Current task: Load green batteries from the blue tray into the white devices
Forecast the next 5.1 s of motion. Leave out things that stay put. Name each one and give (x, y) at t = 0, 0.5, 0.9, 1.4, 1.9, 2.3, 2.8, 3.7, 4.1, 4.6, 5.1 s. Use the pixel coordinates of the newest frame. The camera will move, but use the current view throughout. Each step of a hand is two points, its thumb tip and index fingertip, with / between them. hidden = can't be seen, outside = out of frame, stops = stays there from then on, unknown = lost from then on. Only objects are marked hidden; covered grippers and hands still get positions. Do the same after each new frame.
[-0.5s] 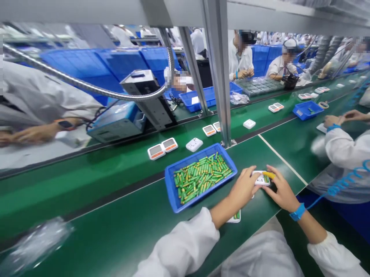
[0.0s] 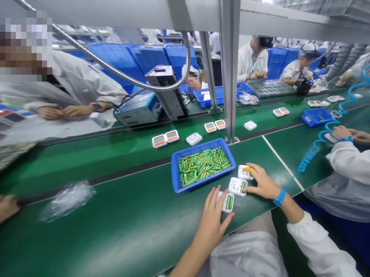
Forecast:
white device: (246, 172) (272, 166) (295, 154) (290, 155) stops
white device: (238, 186) (263, 174) (287, 158) (280, 158) stops
white device: (226, 202) (255, 184) (279, 162) (273, 160) stops
white device: (194, 138) (194, 138) (194, 138) (166, 136) (159, 141) (134, 133) (229, 213) (221, 199) (225, 198) stops
white device: (250, 125) (250, 125) (250, 125) (250, 125) (223, 124) (242, 139) (240, 178) (246, 176) stops
green battery: hidden hidden hidden hidden hidden hidden hidden (226, 162) (239, 192) (236, 193) (240, 193)
left hand: (227, 211)/(229, 191) (257, 199)/(262, 178) (280, 175)/(286, 160) (175, 144)/(173, 137) (174, 148)/(169, 141) (165, 143)/(160, 126) (238, 222)/(244, 205) (232, 208)/(234, 188) stops
right hand: (244, 188)/(243, 170) (263, 183)/(265, 168) (285, 164)/(288, 154) (246, 145)/(246, 137) (234, 128)/(235, 128) (244, 138)/(252, 133) (249, 172)/(250, 165) (225, 155)/(225, 153) (235, 188)/(243, 190) (238, 197)/(233, 192) (216, 175)/(211, 172)

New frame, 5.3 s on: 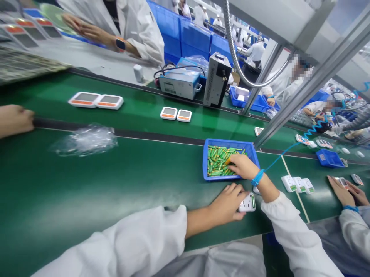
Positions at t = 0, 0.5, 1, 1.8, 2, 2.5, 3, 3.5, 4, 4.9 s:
green battery: hidden (243, 164) (252, 201) (252, 199) (251, 199) (250, 205) hidden hidden hidden hidden
green battery: hidden hidden hidden hidden hidden hidden hidden hidden (257, 173) (262, 186)
left hand: (242, 216)/(248, 193) (243, 216)/(249, 194) (240, 213)/(249, 195) (239, 213)/(249, 196) (239, 213)/(249, 196) (239, 214)/(252, 201) (256, 215)/(261, 194) (256, 214)/(258, 197) (254, 211)/(259, 197) (252, 209)/(258, 197)
right hand: (227, 167)/(228, 167) (240, 165)/(236, 164) (255, 205)/(256, 198) (254, 212)/(249, 202) (254, 208)/(248, 202) (265, 196)/(265, 183) (251, 168)/(247, 164) (236, 167)/(233, 167) (260, 171)/(254, 168) (264, 182)/(261, 180)

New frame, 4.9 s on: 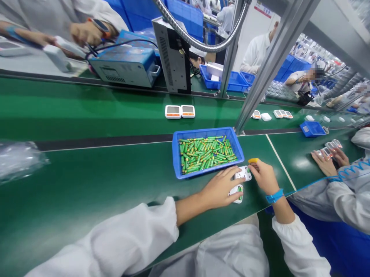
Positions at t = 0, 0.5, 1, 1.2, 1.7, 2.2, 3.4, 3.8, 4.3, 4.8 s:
white device: (236, 193) (236, 193) (236, 193) (236, 193) (236, 193) (236, 193) (236, 193) (236, 193) (236, 193) (249, 192)
white device: (243, 174) (242, 174) (243, 174) (243, 174) (244, 177) (244, 176) (242, 174) (242, 175) (242, 175) (252, 177)
green battery: hidden hidden hidden hidden hidden (223, 153) (246, 176) (246, 173) hidden hidden
left hand: (241, 195)/(245, 182) (239, 192)/(246, 181) (239, 192)/(245, 182) (239, 190)/(245, 182) (240, 192)/(246, 182) (241, 192)/(246, 181) (237, 190)/(246, 182) (236, 190)/(246, 181) (237, 192)/(244, 179) (249, 201)/(256, 181)
right hand: (250, 166)/(247, 164) (250, 177)/(246, 170) (252, 171)/(247, 170) (252, 180)/(245, 172) (224, 154)/(225, 155) (222, 154)/(222, 153) (249, 182)/(248, 177) (249, 181)/(246, 177) (246, 183)/(244, 167) (257, 189)/(255, 178)

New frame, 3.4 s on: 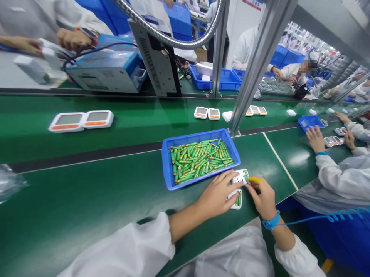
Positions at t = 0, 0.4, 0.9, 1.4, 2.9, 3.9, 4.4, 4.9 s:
white device: (235, 199) (235, 199) (235, 199) (248, 195) (281, 162) stops
white device: (240, 177) (240, 178) (240, 178) (251, 179) (286, 158) stops
white device: (228, 115) (228, 115) (228, 115) (228, 115) (203, 118) (233, 199) (233, 197) (232, 194)
white device: (291, 112) (291, 112) (291, 112) (291, 112) (291, 112) (291, 112) (262, 113) (254, 125)
left hand: (236, 194)/(245, 185) (236, 194)/(245, 184) (237, 196)/(242, 182) (250, 205)/(256, 183) (200, 123)/(195, 116) (213, 209)/(228, 198) unknown
right hand: (248, 185)/(247, 180) (248, 184)/(245, 180) (245, 186)/(242, 169) (257, 192)/(254, 180) (267, 189)/(268, 181) (253, 122)/(258, 119) (258, 115)/(263, 115) (248, 125)/(259, 121)

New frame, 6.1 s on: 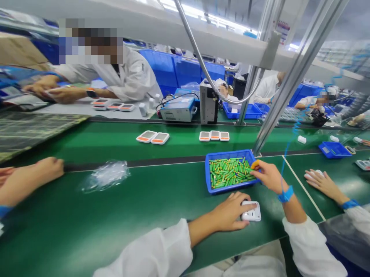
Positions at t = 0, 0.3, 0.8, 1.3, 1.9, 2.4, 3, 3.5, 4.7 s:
white device: (269, 170) (268, 178) (268, 178) (268, 178) (268, 178) (268, 178) (268, 178) (268, 178) (268, 187)
green battery: hidden hidden hidden hidden hidden (240, 173) (261, 210) (257, 205) (255, 213)
left hand: (246, 227)/(257, 208) (247, 224)/(256, 200) (249, 223)/(255, 194) (248, 223)/(254, 191) (251, 223)/(255, 196) (251, 227)/(255, 196) (248, 224)/(254, 196) (248, 222)/(253, 195) (252, 224)/(261, 204)
right hand: (250, 171)/(249, 170) (265, 199)/(263, 200) (256, 200)/(259, 204) (260, 210)/(255, 202) (246, 184)/(242, 181) (240, 174)/(242, 174) (266, 211)/(264, 209) (259, 215)/(255, 211) (269, 183)/(266, 173)

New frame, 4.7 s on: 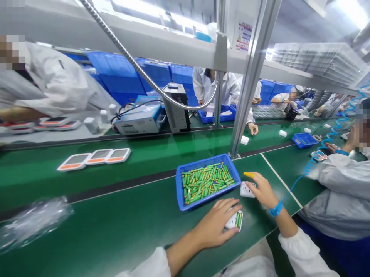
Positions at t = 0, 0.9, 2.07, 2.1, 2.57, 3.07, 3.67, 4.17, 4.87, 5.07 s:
white device: (245, 140) (245, 140) (245, 140) (245, 140) (245, 140) (231, 137) (208, 219) (204, 218) stops
green battery: hidden hidden hidden hidden (235, 148) (253, 161) (251, 165) (255, 188) (255, 191) (255, 192)
left hand: (235, 232)/(243, 208) (232, 235)/(239, 212) (229, 236)/(237, 217) (227, 237)/(236, 220) (220, 146)/(216, 141) (224, 144)/(218, 137) (202, 227)/(205, 206) (247, 208)/(252, 199) (245, 204)/(249, 201) (246, 204)/(249, 201)
right hand: (249, 184)/(245, 175) (211, 174)/(207, 172) (207, 177)/(207, 176) (207, 177)/(206, 176) (233, 152)/(235, 151) (253, 161)/(250, 159) (252, 165)/(249, 161) (255, 184)/(254, 183) (257, 191)/(255, 194) (257, 195)/(253, 196)

